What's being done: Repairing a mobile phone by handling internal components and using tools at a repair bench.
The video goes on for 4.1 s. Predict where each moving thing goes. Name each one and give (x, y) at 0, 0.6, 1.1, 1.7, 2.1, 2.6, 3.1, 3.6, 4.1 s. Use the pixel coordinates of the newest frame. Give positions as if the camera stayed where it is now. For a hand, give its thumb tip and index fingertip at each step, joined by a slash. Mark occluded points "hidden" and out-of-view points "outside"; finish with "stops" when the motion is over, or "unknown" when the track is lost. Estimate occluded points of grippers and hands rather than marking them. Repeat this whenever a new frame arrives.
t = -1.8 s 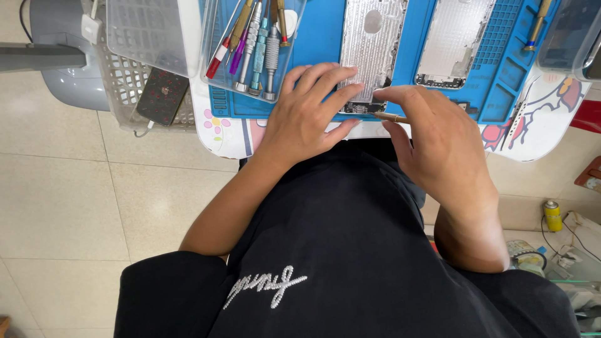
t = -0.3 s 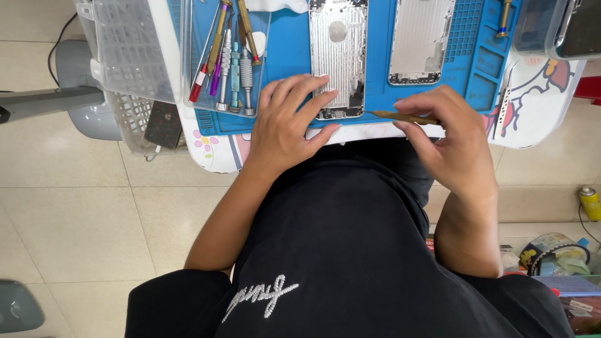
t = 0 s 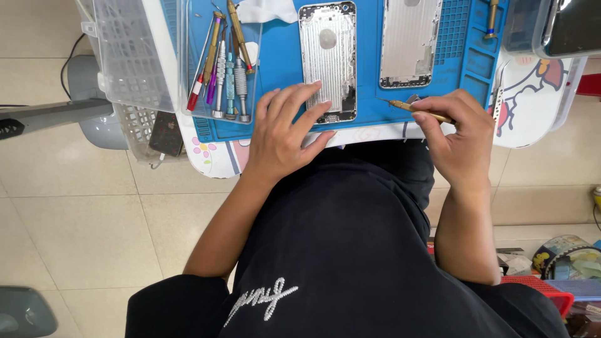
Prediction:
gold precision screwdriver: (420, 111) (419, 114) (423, 114) (440, 114) (429, 124) (372, 130) (350, 123) (351, 125) (342, 130)
left hand: (331, 134)/(326, 105) (384, 133)/(383, 96) (387, 133)/(388, 93) (379, 138)/(381, 94) (360, 138)/(362, 95) (329, 136)/(319, 86) (329, 135)/(319, 84) stops
right hand: (416, 110)/(419, 106) (418, 112)/(424, 103) (416, 115)/(424, 103) (437, 111)/(444, 102) (419, 129)/(430, 122) (390, 135)/(379, 124) (359, 131)/(356, 118) (358, 130)/(355, 121) (335, 131)/(340, 124)

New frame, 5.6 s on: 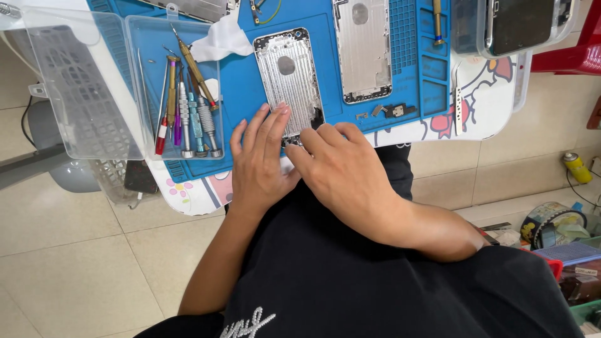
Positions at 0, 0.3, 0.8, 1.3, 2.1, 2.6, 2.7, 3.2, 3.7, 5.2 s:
gold precision screwdriver: hidden hidden (306, 151) (318, 147) (337, 141) (348, 144) (349, 145) (423, 84) (409, 96) (402, 96)
left hand: (302, 154)/(284, 110) (308, 157)/(285, 110) (308, 156)/(286, 111) (308, 156)/(288, 110) (309, 155)/(288, 111) (309, 159)/(304, 148) (308, 156)/(304, 149) (296, 153)/(286, 157) (318, 146)/(313, 146) (339, 133)/(338, 115)
right hand: (307, 163)/(297, 150) (301, 161)/(288, 144) (309, 157)/(292, 138) (305, 164)/(287, 141) (340, 146)/(337, 136) (353, 150)/(350, 139) (352, 150)/(347, 140) (430, 88)/(435, 88) (413, 103)/(420, 98) (406, 101)/(414, 97)

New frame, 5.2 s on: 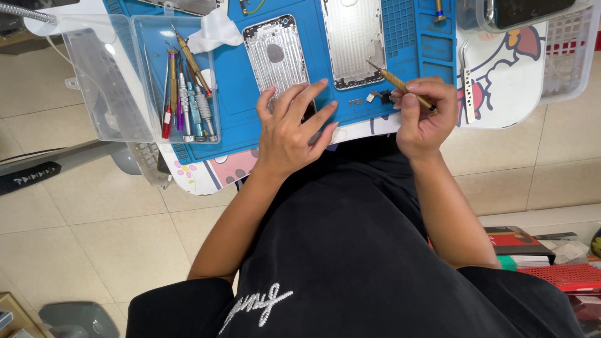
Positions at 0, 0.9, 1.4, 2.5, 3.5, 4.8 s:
gold precision screwdriver: (404, 87) (403, 88) (412, 92) (334, 123) (342, 124) (326, 131)
left hand: (335, 125)/(334, 108) (331, 129)/(333, 99) (333, 152)/(320, 95) (325, 130)/(304, 88) stops
right hand: (407, 93)/(417, 88) (407, 94)/(416, 87) (417, 97)/(422, 88) (332, 119)/(334, 114) (336, 117)/(337, 117) (316, 132)/(307, 125)

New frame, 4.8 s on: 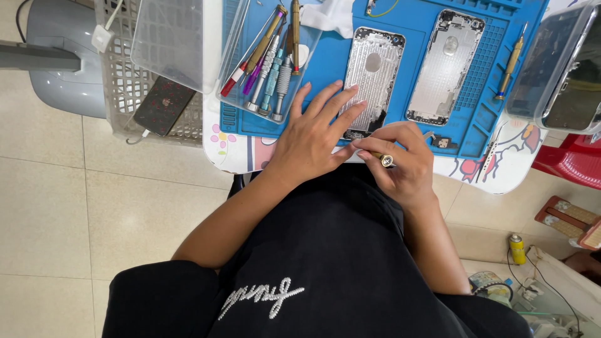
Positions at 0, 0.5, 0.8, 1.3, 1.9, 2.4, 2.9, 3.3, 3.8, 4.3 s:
left hand: (355, 146)/(363, 104) (354, 149)/(360, 130) (357, 149)/(357, 134) (359, 149)/(363, 135) (353, 148)/(364, 122) (354, 147)/(365, 117) (354, 147)/(365, 111) stops
right hand: (358, 149)/(359, 140) (358, 146)/(359, 133) (358, 150)/(358, 135) (360, 149)/(372, 143) (354, 147)/(364, 133) (360, 141)/(379, 139) (358, 147)/(364, 141) (354, 140)/(373, 139) (349, 144)/(362, 133) (355, 150)/(352, 147)

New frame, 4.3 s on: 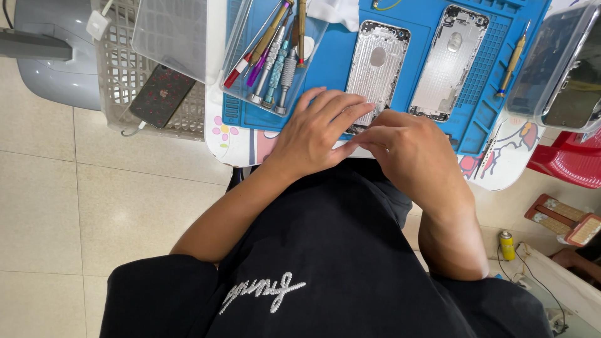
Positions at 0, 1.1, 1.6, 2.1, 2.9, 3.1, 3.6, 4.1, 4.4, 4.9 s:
gold precision screwdriver: (380, 145) (371, 137) (374, 140) (399, 140) (400, 138) (395, 139) (394, 139) (396, 139) (397, 137) (402, 139)
left hand: (357, 142)/(372, 104) (362, 142)/(367, 99) (364, 139)/(368, 101) (361, 144)/(372, 106) (364, 144)/(372, 112) (363, 144)/(371, 113) (364, 145)/(371, 113) (364, 143)/(371, 113) (361, 138)/(365, 114) (358, 135)/(354, 127)
right hand: (360, 146)/(357, 143) (365, 141)/(359, 120) (362, 143)/(356, 124) (384, 144)/(393, 108) (388, 142)/(410, 100) (383, 142)/(401, 103) (379, 141)/(397, 102) (381, 142)/(400, 102) (386, 141)/(406, 103) (391, 143)/(412, 106)

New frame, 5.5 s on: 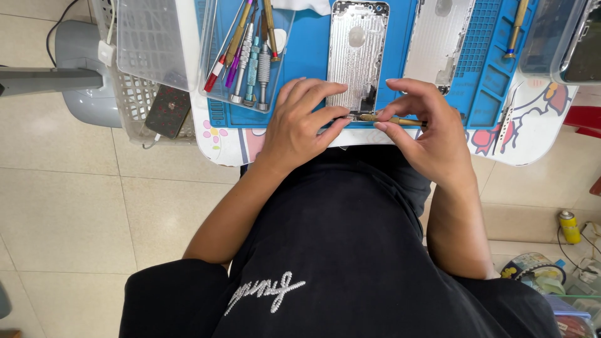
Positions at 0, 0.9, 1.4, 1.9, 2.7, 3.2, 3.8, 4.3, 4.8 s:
gold precision screwdriver: (389, 120) (390, 122) (390, 122) (393, 122) (412, 115) (446, 121) (436, 123) (428, 123) (427, 124)
left hand: (347, 122)/(343, 113) (347, 123)/(344, 112) (348, 125)/(342, 116) (349, 125)/(342, 116) (347, 122)/(340, 114) (346, 118)/(347, 108) (352, 124)/(354, 103) (380, 128)/(387, 106) (386, 143)/(397, 108)
right hand: (380, 125)/(393, 83) (381, 127)/(395, 85) (383, 128)/(396, 87) (384, 128)/(399, 88) (403, 118)/(425, 85) (443, 120)/(463, 97) (431, 121)/(461, 116) (423, 121)/(449, 116) (420, 122)/(446, 115)

